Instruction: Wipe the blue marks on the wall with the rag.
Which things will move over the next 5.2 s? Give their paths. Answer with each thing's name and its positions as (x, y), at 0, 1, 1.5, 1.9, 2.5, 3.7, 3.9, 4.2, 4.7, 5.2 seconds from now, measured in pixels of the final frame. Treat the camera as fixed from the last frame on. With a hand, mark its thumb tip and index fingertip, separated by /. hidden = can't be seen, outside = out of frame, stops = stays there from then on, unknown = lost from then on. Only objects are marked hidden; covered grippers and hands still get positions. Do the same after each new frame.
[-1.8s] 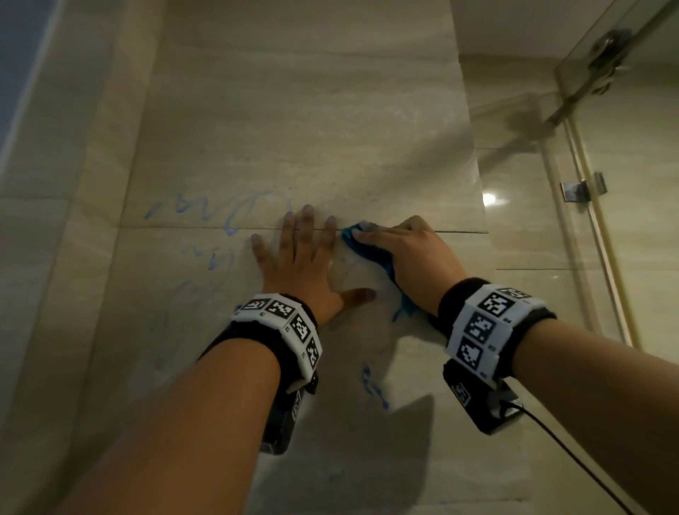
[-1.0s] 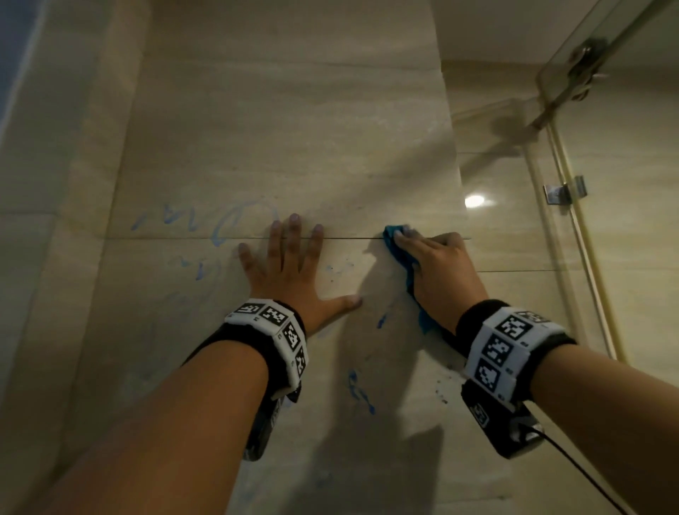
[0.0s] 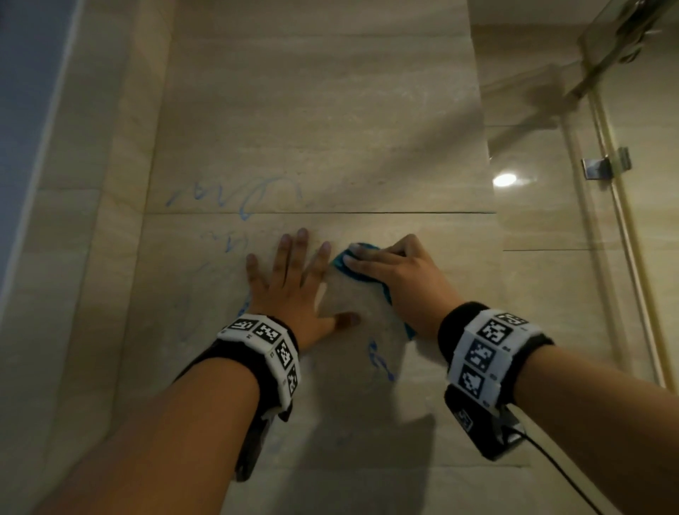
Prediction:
blue rag: (361, 269) (361, 259) (384, 265) (385, 290) (397, 276) (380, 317) (366, 330) (374, 344) (377, 365) (374, 375)
left hand: (357, 314)/(323, 242) (357, 312)/(324, 239) (357, 313)/(324, 237) (370, 339)/(340, 257) (372, 390)/(331, 285) (374, 391)/(333, 288) (374, 391)/(333, 288) (371, 390)/(332, 287) (367, 385)/(332, 288) (361, 380)/(332, 288)
right hand: (375, 290)/(352, 262) (379, 261)/(351, 233) (404, 271)/(372, 244) (402, 303)/(375, 272) (418, 279)/(385, 250) (395, 328)/(371, 297) (377, 342)/(358, 314) (385, 346)/(360, 326) (388, 375)/(364, 352) (384, 385)/(364, 369)

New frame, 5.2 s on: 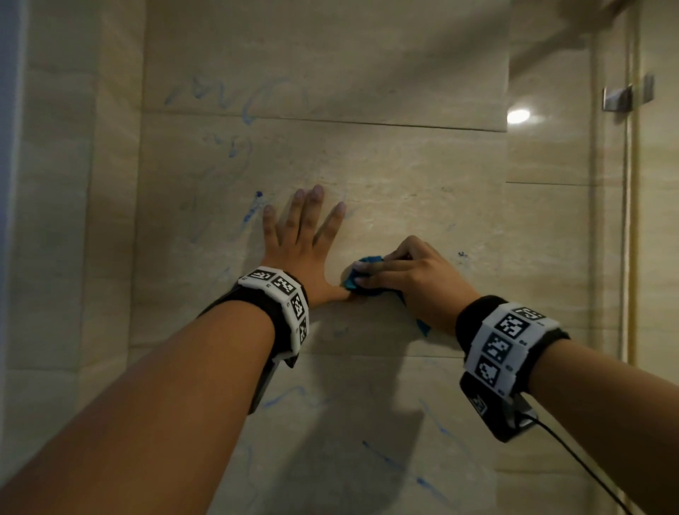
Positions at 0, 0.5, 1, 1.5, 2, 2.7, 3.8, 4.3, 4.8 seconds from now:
blue rag: (370, 281) (409, 233) (395, 287) (391, 262) (413, 245) (445, 238) (451, 250) (433, 290) (413, 302)
left hand: (358, 286)/(335, 198) (362, 304)/(335, 198) (364, 303)/(336, 198) (363, 302)/(337, 197) (380, 305)/(355, 200) (387, 309)/(357, 198) (386, 310)/(357, 199) (390, 312)/(367, 212) (397, 343)/(375, 238)
right hand: (379, 291)/(361, 275) (424, 224)/(394, 209) (412, 297)/(385, 276) (408, 272)/(383, 249) (426, 243)/(400, 220) (458, 242)/(437, 217) (471, 259)/(451, 231) (451, 292)/(425, 270) (428, 317)/(404, 288)

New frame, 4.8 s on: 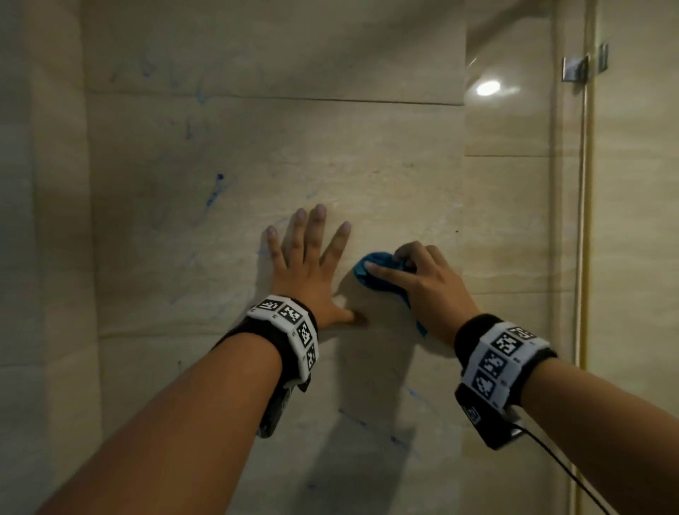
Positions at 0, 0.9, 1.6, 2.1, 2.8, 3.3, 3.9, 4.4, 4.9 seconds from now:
blue rag: (381, 277) (405, 235) (437, 228) (414, 279) (398, 275) (402, 317) (421, 313) (401, 317) (378, 255)
left hand: (366, 316)/(340, 216) (369, 318)/(341, 217) (370, 319)/(341, 218) (371, 319)/(341, 217) (368, 317)/(341, 218) (370, 319)/(341, 219) (370, 319)/(341, 218) (367, 315)/(341, 217) (334, 300)/(329, 214)
right hand: (396, 290)/(371, 264) (418, 238)/(399, 219) (450, 230)/(433, 208) (427, 285)/(408, 256) (408, 284)/(394, 258) (401, 324)/(408, 310) (432, 313)/(418, 296) (416, 330)/(396, 300) (397, 263)/(374, 231)

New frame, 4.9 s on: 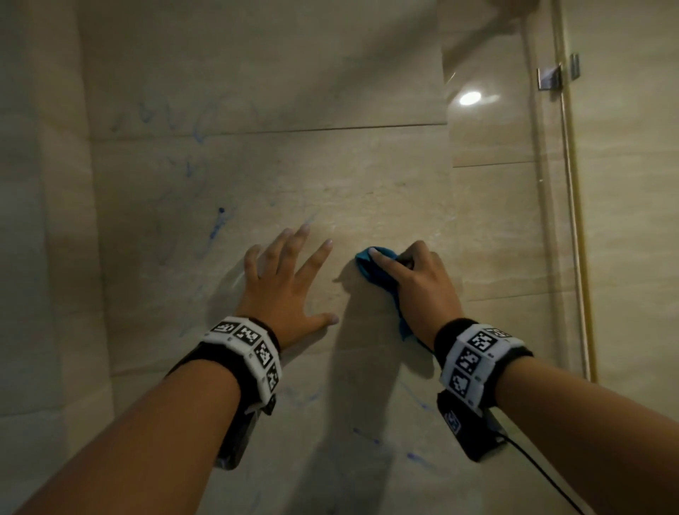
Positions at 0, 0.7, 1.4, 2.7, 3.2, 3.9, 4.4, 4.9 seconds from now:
blue rag: (379, 272) (321, 288) (326, 228) (288, 187) (293, 231) (290, 246) (289, 254) (298, 256)
left hand: (340, 320)/(329, 237) (320, 323)/(282, 227) (304, 315)/(283, 241) (285, 238)/(249, 149) (268, 263)/(244, 187) (278, 302)/(253, 212) (276, 317)/(249, 213) (279, 321)/(248, 212)
right hand: (399, 278)/(373, 249) (339, 299)/(312, 269) (349, 228)/(318, 202) (303, 182)/(272, 158) (309, 229)/(277, 202) (308, 253)/(280, 228) (301, 261)/(276, 237) (323, 253)/(291, 236)

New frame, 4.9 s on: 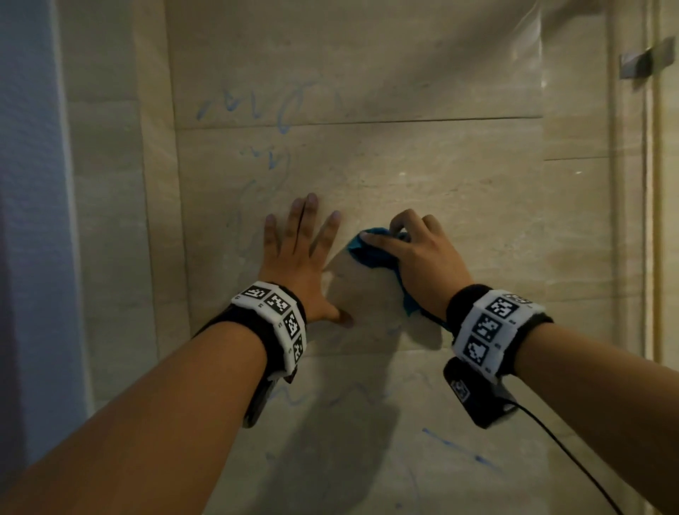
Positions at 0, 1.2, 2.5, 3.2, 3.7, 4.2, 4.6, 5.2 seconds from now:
blue rag: (375, 253) (424, 352) (398, 345) (365, 328) (310, 245) (308, 152) (288, 165) (273, 111)
left hand: (355, 318)/(331, 207) (381, 308)/(384, 257) (399, 346)/(391, 309) (349, 295)/(355, 271) (312, 234)/(313, 211) (301, 164)/(310, 143) (290, 188)/(295, 131) (269, 129)/(281, 80)
right hand: (399, 251)/(369, 232) (434, 329)/(422, 326) (432, 306)/(422, 297) (369, 301)/(371, 280) (358, 212)/(356, 190) (342, 150)/(358, 95) stops

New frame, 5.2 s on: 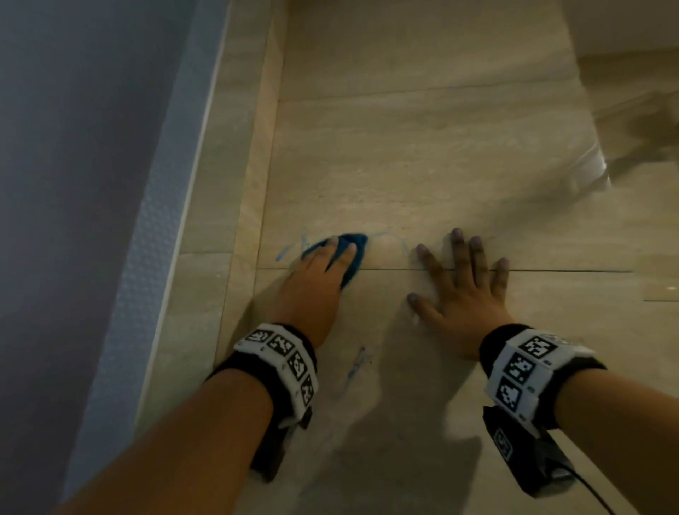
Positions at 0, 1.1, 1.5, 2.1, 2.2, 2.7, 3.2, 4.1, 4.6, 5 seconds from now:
blue rag: (342, 256) (388, 231) (397, 254) (336, 248) (328, 245) (338, 283) (288, 244) (341, 291) (334, 303) (338, 281)
left hand: (336, 271)/(351, 232) (389, 245)/(400, 204) (388, 262)/(400, 223) (332, 268)/(342, 224) (330, 267)/(336, 220) (331, 305)/(351, 257) (299, 269)/(296, 222) (348, 310)/(357, 267) (341, 324)/(351, 278) (343, 298)/(352, 256)
right hand: (407, 296)/(423, 243) (401, 298)/(438, 224) (401, 299)/(439, 224) (401, 300)/(438, 224) (401, 300)/(439, 224) (365, 301)/(401, 227) (365, 304)/(404, 228) (364, 302)/(402, 228) (363, 354)/(407, 267) (361, 359)/(406, 270)

